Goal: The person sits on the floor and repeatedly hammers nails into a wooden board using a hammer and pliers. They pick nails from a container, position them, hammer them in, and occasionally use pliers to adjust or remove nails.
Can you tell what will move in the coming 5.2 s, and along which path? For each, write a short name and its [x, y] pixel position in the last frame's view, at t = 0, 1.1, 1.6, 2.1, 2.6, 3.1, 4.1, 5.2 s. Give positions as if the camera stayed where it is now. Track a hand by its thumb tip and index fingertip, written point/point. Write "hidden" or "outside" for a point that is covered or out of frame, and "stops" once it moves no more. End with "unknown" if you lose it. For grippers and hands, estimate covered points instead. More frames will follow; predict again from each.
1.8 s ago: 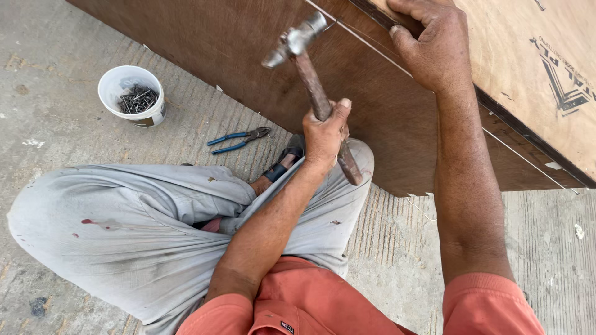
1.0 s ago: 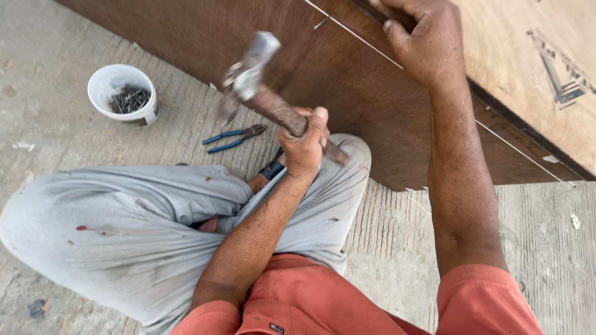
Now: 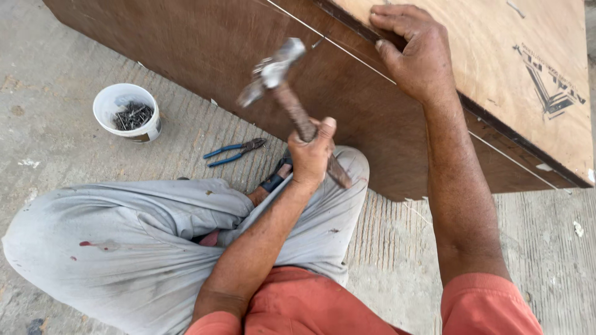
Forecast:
hammer with wooden handle: [296, 112] [284, 116] [250, 117] [259, 176] [257, 187] stops
blue-handled pliers: [237, 151] [237, 151] [237, 151] [237, 151] [242, 145] [263, 96] [312, 22] outside
left hand: [330, 121]/[324, 131] [322, 121]/[316, 130] [275, 122]/[267, 126] [267, 151]/[251, 153] [229, 167]/[224, 150] [248, 143]/[246, 144] [267, 101]/[286, 93] [277, 105]/[287, 102]
right hand: [378, 40]/[374, 18] [376, 41]/[372, 18] [379, 43]/[370, 20] [371, 51]/[367, 27] [358, 44]/[368, 33] [357, 62]/[363, 56] [295, 93]/[301, 85] [290, 94]/[294, 89]

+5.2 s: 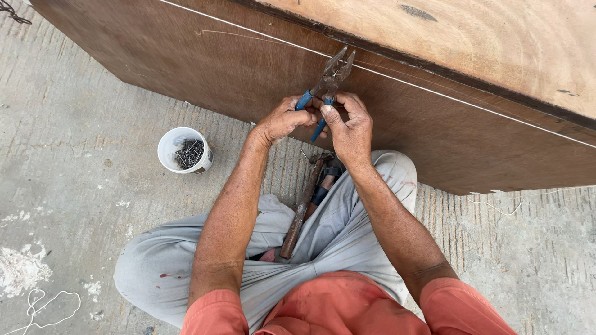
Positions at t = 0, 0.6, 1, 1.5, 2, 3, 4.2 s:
hammer with wooden handle: [304, 202] [304, 202] [304, 202] [304, 202] [304, 202] [304, 202] [332, 195]
blue-handled pliers: [327, 88] [324, 94] [334, 88] [331, 87] [333, 84] [324, 90] [387, 90]
left hand: [313, 118]/[323, 112] [319, 108]/[322, 115] [328, 105]/[330, 116] [325, 113]/[331, 109] [332, 121]/[329, 113] [323, 142]/[318, 128] [332, 215]/[329, 208]
right hand: [323, 108]/[328, 99] [321, 112]/[322, 99] [331, 107]/[333, 95] [332, 101]/[331, 95] [333, 98]/[334, 88] [306, 112]/[295, 120] [401, 105]/[373, 133]

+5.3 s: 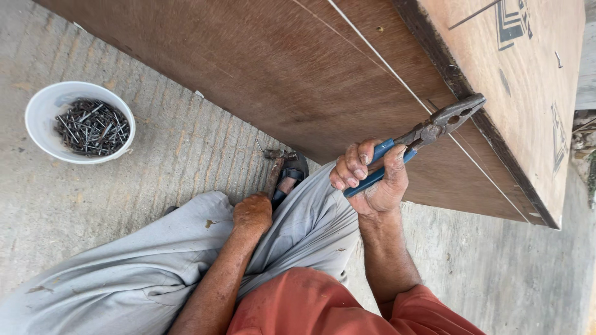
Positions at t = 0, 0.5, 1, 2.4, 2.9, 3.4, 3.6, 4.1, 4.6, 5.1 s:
hammer with wooden handle: [270, 183] [276, 219] stops
blue-handled pliers: [416, 139] [375, 136] [357, 134] [351, 129] [351, 126] [357, 127] [356, 127] [355, 129] [349, 128] [340, 125]
left hand: [263, 212]/[260, 200] [298, 127]/[291, 110] [323, 36]/outside outside outside outside outside outside outside [284, 152]/[303, 141]
right hand: [405, 150]/[368, 163] [360, 150]/[326, 160] [344, 149]/[311, 159] [342, 142]/[307, 154] [341, 138]/[307, 150] [348, 138]/[312, 153] [347, 139]/[312, 154] [347, 141]/[310, 156] [341, 138]/[307, 154] [338, 142]/[309, 151]

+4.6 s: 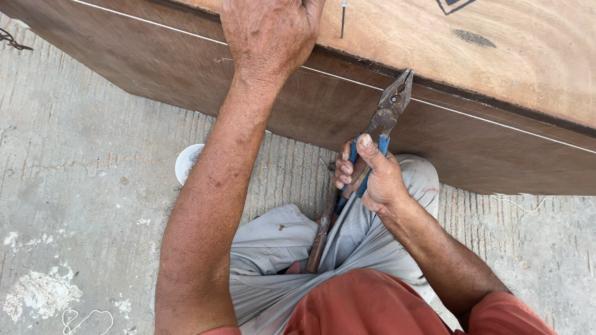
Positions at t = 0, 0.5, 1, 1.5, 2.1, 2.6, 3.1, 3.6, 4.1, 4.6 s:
blue-handled pliers: [382, 126] [384, 125] [384, 105] [339, 159] [306, 203] [317, 198] [310, 200] [307, 203] [307, 206] [303, 206]
left hand: outside [336, 161]/[361, 148] [351, 129]/[356, 152] [308, 156]/[333, 145] [298, 164]/[299, 158] [313, 161]/[309, 153] [307, 164]/[304, 158] [304, 167]/[299, 161] stops
right hand: [371, 138]/[350, 158] [373, 142]/[355, 155] [371, 106]/[340, 152] [328, 175]/[329, 182] [303, 222]/[308, 211] [305, 213]/[309, 210] [301, 216]/[305, 212] [298, 220]/[301, 215] [298, 221]/[302, 217] [294, 222]/[299, 216]

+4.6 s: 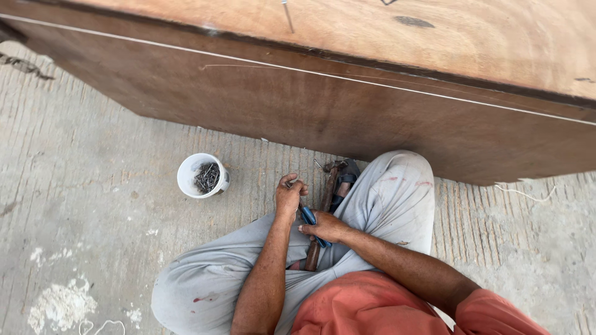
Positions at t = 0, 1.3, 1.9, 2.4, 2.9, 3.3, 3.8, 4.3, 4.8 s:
blue-handled pliers: [306, 213] [277, 216] [302, 214] [310, 210] [313, 210] [312, 208] [313, 194] [328, 184] [332, 186]
left hand: [302, 177]/[297, 171] [280, 183]/[272, 174] [302, 182]/[293, 172] [309, 178]/[298, 167] [312, 176]/[300, 166] [312, 175]/[301, 164] [283, 152]/[302, 160] [283, 153]/[311, 149] [288, 159]/[317, 143]
right hand: [298, 229]/[304, 223] [263, 230]/[277, 223] [295, 230]/[300, 221] [300, 227]/[306, 222] [302, 224]/[306, 220] [302, 223]/[306, 218] [321, 211]/[315, 200] [333, 198]/[326, 184] [330, 198]/[326, 186]

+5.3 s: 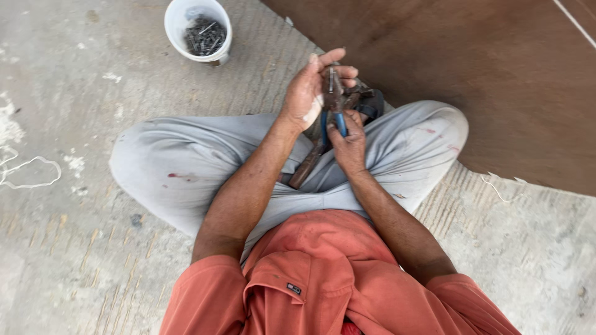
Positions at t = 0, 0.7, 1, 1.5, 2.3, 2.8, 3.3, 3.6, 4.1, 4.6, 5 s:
blue-handled pliers: [332, 107] [317, 111] [309, 114] [311, 112] [310, 113] [310, 114] [310, 113] [309, 114] [317, 121] stops
straight nail: hidden hidden hidden hidden hidden hidden hidden hidden [344, 67] [353, 58] outside
left hand: [312, 57]/[343, 51] outside [207, 29]/[199, 24] [204, 32]/[195, 34] [212, 36]/[208, 27] [211, 31]/[206, 25] [218, 20]/[201, 26] outside [336, 71]/[333, 62] [334, 92]/[329, 85] [312, 119]/[298, 99]
right hand: [330, 123]/[332, 110] [316, 134]/[311, 111] [308, 136]/[302, 115] [306, 132]/[304, 112] [309, 117]/[304, 119] [309, 115]/[305, 118] [307, 115]/[303, 118] [309, 111]/[317, 99] [339, 89]/[336, 76] [349, 65]/[344, 60] outside

